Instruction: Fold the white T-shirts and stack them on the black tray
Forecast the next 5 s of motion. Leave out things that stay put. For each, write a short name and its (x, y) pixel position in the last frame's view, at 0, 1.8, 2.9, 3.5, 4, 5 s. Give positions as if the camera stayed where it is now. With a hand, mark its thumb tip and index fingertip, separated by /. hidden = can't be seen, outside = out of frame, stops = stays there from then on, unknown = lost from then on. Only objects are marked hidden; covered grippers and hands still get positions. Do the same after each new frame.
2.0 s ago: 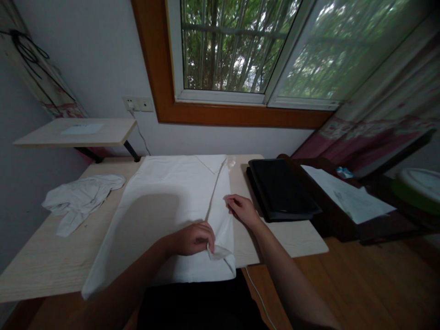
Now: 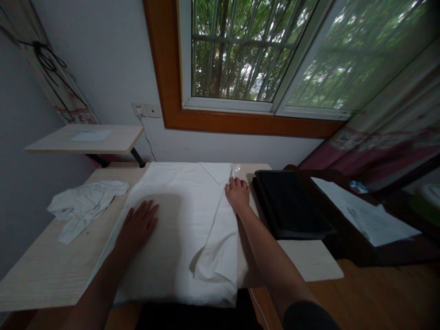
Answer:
white T-shirt: (184, 226) (183, 226) (183, 226) (170, 225) (155, 230) (203, 228)
left hand: (155, 220)/(158, 206) (211, 245)/(212, 222) (216, 241)/(210, 243) (158, 218)/(147, 225) (115, 231)/(113, 230) (165, 255)/(170, 247)
right hand: (229, 186)/(231, 179) (236, 174)/(234, 175) (237, 175)/(234, 176) (206, 149)/(203, 153) (186, 182)/(185, 175) (232, 220)/(226, 215)

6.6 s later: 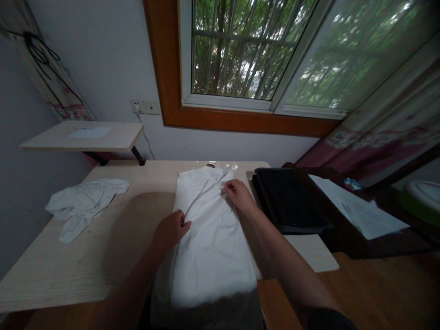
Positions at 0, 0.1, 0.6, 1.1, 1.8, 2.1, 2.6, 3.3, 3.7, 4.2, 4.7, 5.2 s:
left hand: (188, 223)/(184, 223) (188, 224)/(184, 223) (187, 223)/(184, 224) (186, 222)/(184, 220) (182, 225)/(183, 223) (183, 223)/(183, 224) (183, 223)/(183, 223) (181, 224)/(181, 223) (177, 226)/(175, 225) (168, 227)/(165, 227) (172, 221)/(169, 212) (169, 221)/(174, 214)
right hand: (225, 190)/(224, 189) (221, 185)/(221, 179) (213, 172)/(212, 168) (211, 175)/(203, 170) (202, 169)/(201, 168) (202, 169)/(199, 168) (204, 173)/(195, 170) (202, 172)/(199, 170) (190, 168)/(190, 163) (178, 173)/(178, 169) (181, 174)/(179, 168) (205, 181)/(202, 174)

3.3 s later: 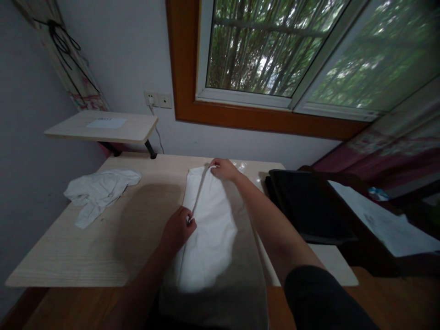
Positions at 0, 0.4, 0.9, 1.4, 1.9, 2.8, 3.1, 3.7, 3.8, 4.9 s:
white T-shirt: (213, 238) (212, 239) (207, 236) (207, 235) (209, 235) (208, 229) (207, 226) (208, 218) (209, 217) (212, 220)
left hand: (190, 220)/(191, 220) (187, 222)/(185, 221) (177, 222)/(174, 222) (181, 217)/(179, 207) (178, 216)/(184, 210) (186, 193)/(185, 180) (184, 189)/(184, 179) (188, 172)/(187, 166) (189, 170)/(189, 165) (187, 181)/(190, 179)
right hand: (213, 169)/(210, 167) (202, 164)/(202, 159) (189, 168)/(189, 165) (192, 170)/(190, 164) (216, 179)/(213, 172) (233, 203)/(230, 195) (230, 195)/(225, 192) (228, 177)/(227, 174) (229, 174)/(227, 172) (234, 191)/(231, 191)

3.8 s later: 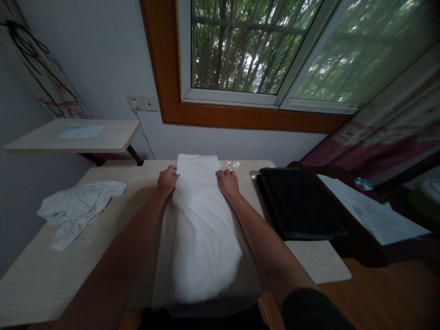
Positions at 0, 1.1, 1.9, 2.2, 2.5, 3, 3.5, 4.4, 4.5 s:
white T-shirt: (201, 223) (204, 226) (204, 229) (203, 231) (202, 224) (199, 213) (200, 214) (202, 217) (202, 217)
left hand: (178, 175)/(177, 169) (176, 187)/(179, 185) (175, 196)/(176, 193) (173, 202)/(176, 194) (171, 194)/(177, 187) (174, 186)/(178, 181) (179, 216)/(179, 201) (179, 231)/(177, 215) (181, 238)/(179, 219)
right hand: (219, 177)/(217, 174) (225, 194)/(222, 194) (220, 192)/(218, 188) (222, 206)/(219, 197) (220, 196)/(218, 188) (218, 189)/(215, 182) (227, 242)/(229, 245) (256, 260)/(253, 259) (253, 259)/(251, 258)

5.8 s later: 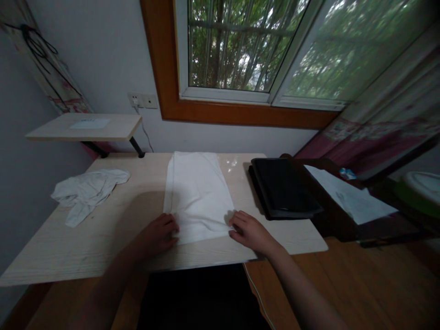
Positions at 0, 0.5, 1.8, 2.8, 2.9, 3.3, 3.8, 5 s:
left hand: (174, 237)/(176, 236) (163, 245)/(164, 246) (175, 185)/(174, 176) (178, 199)/(182, 197) (175, 197)/(178, 197) (166, 207)/(169, 205) (164, 222)/(166, 224) (159, 219)/(166, 217)
right hand: (233, 232)/(231, 229) (242, 232)/(239, 231) (174, 234)/(166, 234) (171, 235)/(169, 239) (169, 237)/(166, 240) (159, 243)/(155, 247) (200, 217)/(194, 216) (226, 209)/(223, 203)

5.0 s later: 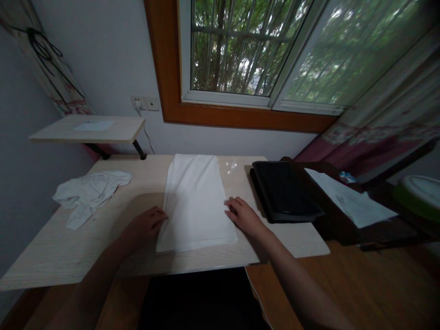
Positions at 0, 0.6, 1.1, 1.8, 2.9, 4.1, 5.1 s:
white T-shirt: (196, 202) (197, 204) (200, 207) (198, 207) (199, 208) (199, 208) (197, 217)
left hand: (162, 222)/(169, 220) (158, 236)/(160, 238) (167, 216)/(166, 219) (177, 178)/(174, 180) (195, 187)/(198, 179) (177, 210)/(173, 211) (172, 181)/(171, 181)
right hand: (228, 212)/(225, 206) (233, 229)/(232, 227) (238, 235)/(237, 232) (215, 211)/(217, 213) (217, 216)/(214, 213) (231, 207)/(228, 200) (218, 211)/(219, 215)

